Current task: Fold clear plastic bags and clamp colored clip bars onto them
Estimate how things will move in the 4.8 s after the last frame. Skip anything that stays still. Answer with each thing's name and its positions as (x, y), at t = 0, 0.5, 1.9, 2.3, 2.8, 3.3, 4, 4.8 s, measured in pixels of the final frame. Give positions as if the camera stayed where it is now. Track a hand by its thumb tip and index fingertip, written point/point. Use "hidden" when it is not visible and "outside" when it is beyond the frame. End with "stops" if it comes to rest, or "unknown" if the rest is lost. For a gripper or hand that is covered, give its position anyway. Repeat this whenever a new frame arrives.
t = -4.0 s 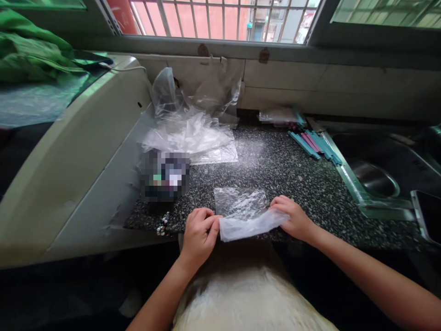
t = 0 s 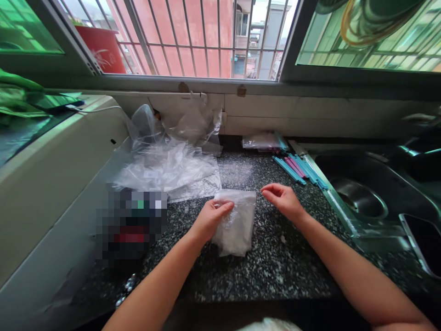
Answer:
clear plastic bag: (235, 222) (236, 226) (231, 230) (231, 231) (234, 231) (233, 230) (236, 230) (229, 219)
teal clip bar: hidden (303, 168) (235, 206) (237, 206) (242, 207) (240, 207) (244, 209) (267, 202)
left hand: (237, 206)/(235, 208) (235, 205)/(233, 208) (234, 213)/(232, 212) (222, 191)/(226, 203) (222, 194)/(228, 202) (221, 192)/(229, 209) (223, 195)/(226, 209) (209, 188)/(213, 192)
right hand: (262, 191)/(262, 193) (289, 175)/(291, 174) (252, 214)/(254, 214) (252, 213)/(253, 215) (251, 215)/(251, 211) (252, 214)/(254, 211) (256, 216)/(257, 213) (279, 205)/(281, 202)

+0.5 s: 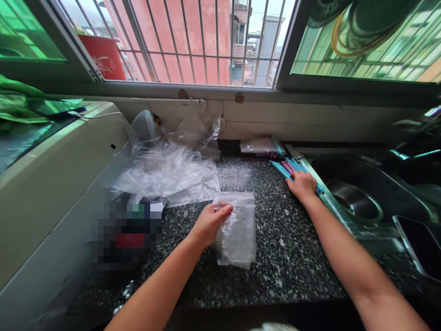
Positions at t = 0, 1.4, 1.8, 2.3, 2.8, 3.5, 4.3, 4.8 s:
clear plastic bag: (236, 229) (231, 233) (230, 234) (234, 234) (232, 233) (235, 233) (228, 222) (228, 220)
teal clip bar: (300, 171) (235, 210) (237, 210) (241, 210) (240, 210) (244, 212) (266, 205) (264, 202)
left hand: (234, 208)/(232, 211) (234, 216)/(232, 216) (222, 195)/(226, 206) (222, 198)/(227, 206) (221, 196)/(229, 212) (223, 199)/(226, 212) (209, 192)/(213, 195) (210, 190)/(214, 196)
right hand: (287, 178)/(289, 177) (252, 217)/(254, 217) (251, 216)/(252, 218) (250, 218)/(250, 214) (251, 217)/(253, 214) (255, 219)/(256, 216) (277, 208)/(279, 205) (262, 206)/(261, 203)

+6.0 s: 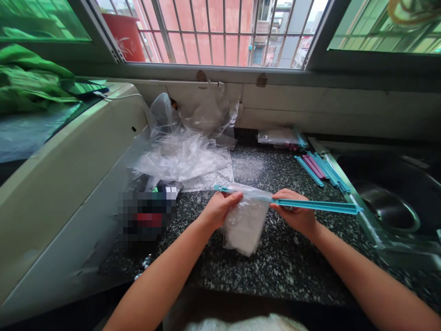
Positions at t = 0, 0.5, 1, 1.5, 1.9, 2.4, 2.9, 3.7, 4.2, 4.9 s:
clear plastic bag: (246, 220) (248, 219) (252, 221) (252, 222) (253, 226) (256, 222) (258, 219) (257, 221) (266, 210) (245, 209)
teal clip bar: (274, 200) (274, 200) (267, 202) (254, 206) (249, 203) (252, 197) (255, 194) (256, 196) (269, 185) (241, 187)
left hand: (247, 195)/(244, 193) (245, 193)/(241, 196) (245, 196)/(241, 201) (249, 199)/(243, 206) (254, 204)/(247, 206) (252, 204)/(249, 204) (244, 192)/(240, 197) (245, 193)/(240, 200) (257, 222)/(251, 224) (234, 186)/(232, 187)
right hand: (272, 203)/(271, 201) (278, 206)/(274, 199) (276, 210)/(276, 197) (276, 210)/(273, 193) (274, 202)/(274, 202) (278, 197)/(278, 200) (281, 195)/(280, 194) (274, 200)/(278, 205) (285, 191)/(288, 197) (256, 216)/(263, 222)

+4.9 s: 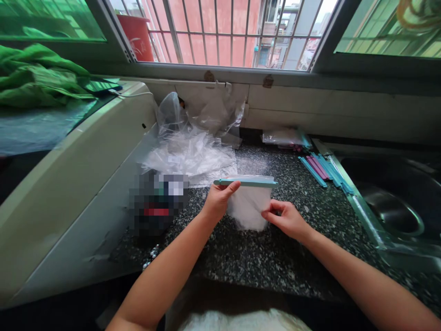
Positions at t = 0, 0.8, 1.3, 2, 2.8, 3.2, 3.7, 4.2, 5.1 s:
clear plastic bag: (249, 204) (262, 186) (288, 132) (283, 135) stops
teal clip bar: (246, 183) (267, 166) (301, 129) (299, 134) (302, 138) stops
clear plastic bag: hidden hidden hidden hidden (198, 153) (203, 145) (253, 198) (261, 229) (254, 221)
left hand: (239, 183)/(237, 183) (268, 174)/(264, 177) (280, 134)/(273, 123) (276, 150)/(269, 145) unknown
right hand: (260, 213)/(266, 218) (284, 177)/(286, 177) (302, 136)/(304, 139) (296, 137)/(302, 139) (199, 132)/(199, 130) (218, 118)/(218, 121) (291, 208)/(295, 214) (308, 223)/(312, 227) (291, 188)/(293, 193)

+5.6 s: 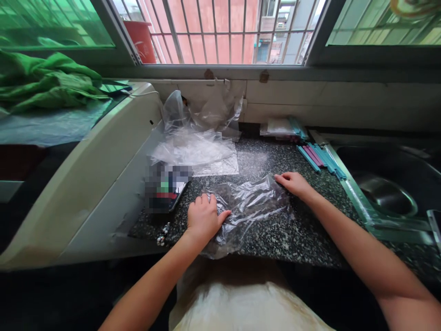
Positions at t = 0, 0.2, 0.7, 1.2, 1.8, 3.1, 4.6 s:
clear plastic bag: (247, 210) (246, 212) (244, 204) (250, 187) (244, 193) (247, 180) (251, 200)
left hand: (228, 210)/(212, 198) (226, 211)/(211, 201) (236, 187)/(230, 180) (240, 167)/(236, 169) (226, 176)/(220, 179) (213, 169)/(213, 172) (220, 192)/(218, 181)
right hand: (275, 178)/(277, 183) (273, 182)/(274, 185) (280, 175)/(280, 176) (282, 170)/(278, 176) (268, 198)/(271, 202) (284, 167)/(286, 170) (262, 170)/(260, 166)

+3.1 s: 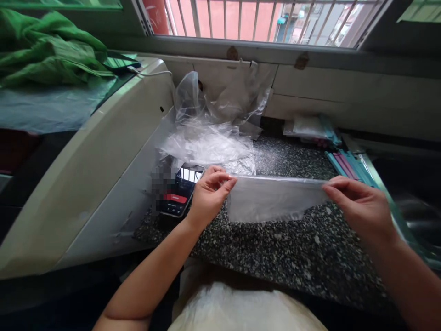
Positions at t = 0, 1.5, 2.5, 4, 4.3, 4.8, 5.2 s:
clear plastic bag: (274, 198) (269, 214) (261, 242) (249, 240) (252, 238) (269, 227) (266, 224)
left hand: (235, 181)/(234, 184) (237, 202)/(234, 189) (224, 273)/(235, 248) (217, 253)/(228, 245) (255, 294)/(257, 276) (255, 254)/(262, 245) (264, 245)/(264, 247)
right hand: (324, 188)/(324, 190) (284, 179)/(282, 173) (291, 271)/(282, 256) (286, 260)/(280, 259) (288, 258)/(282, 259) (277, 255)/(273, 255) (270, 244)/(274, 241)

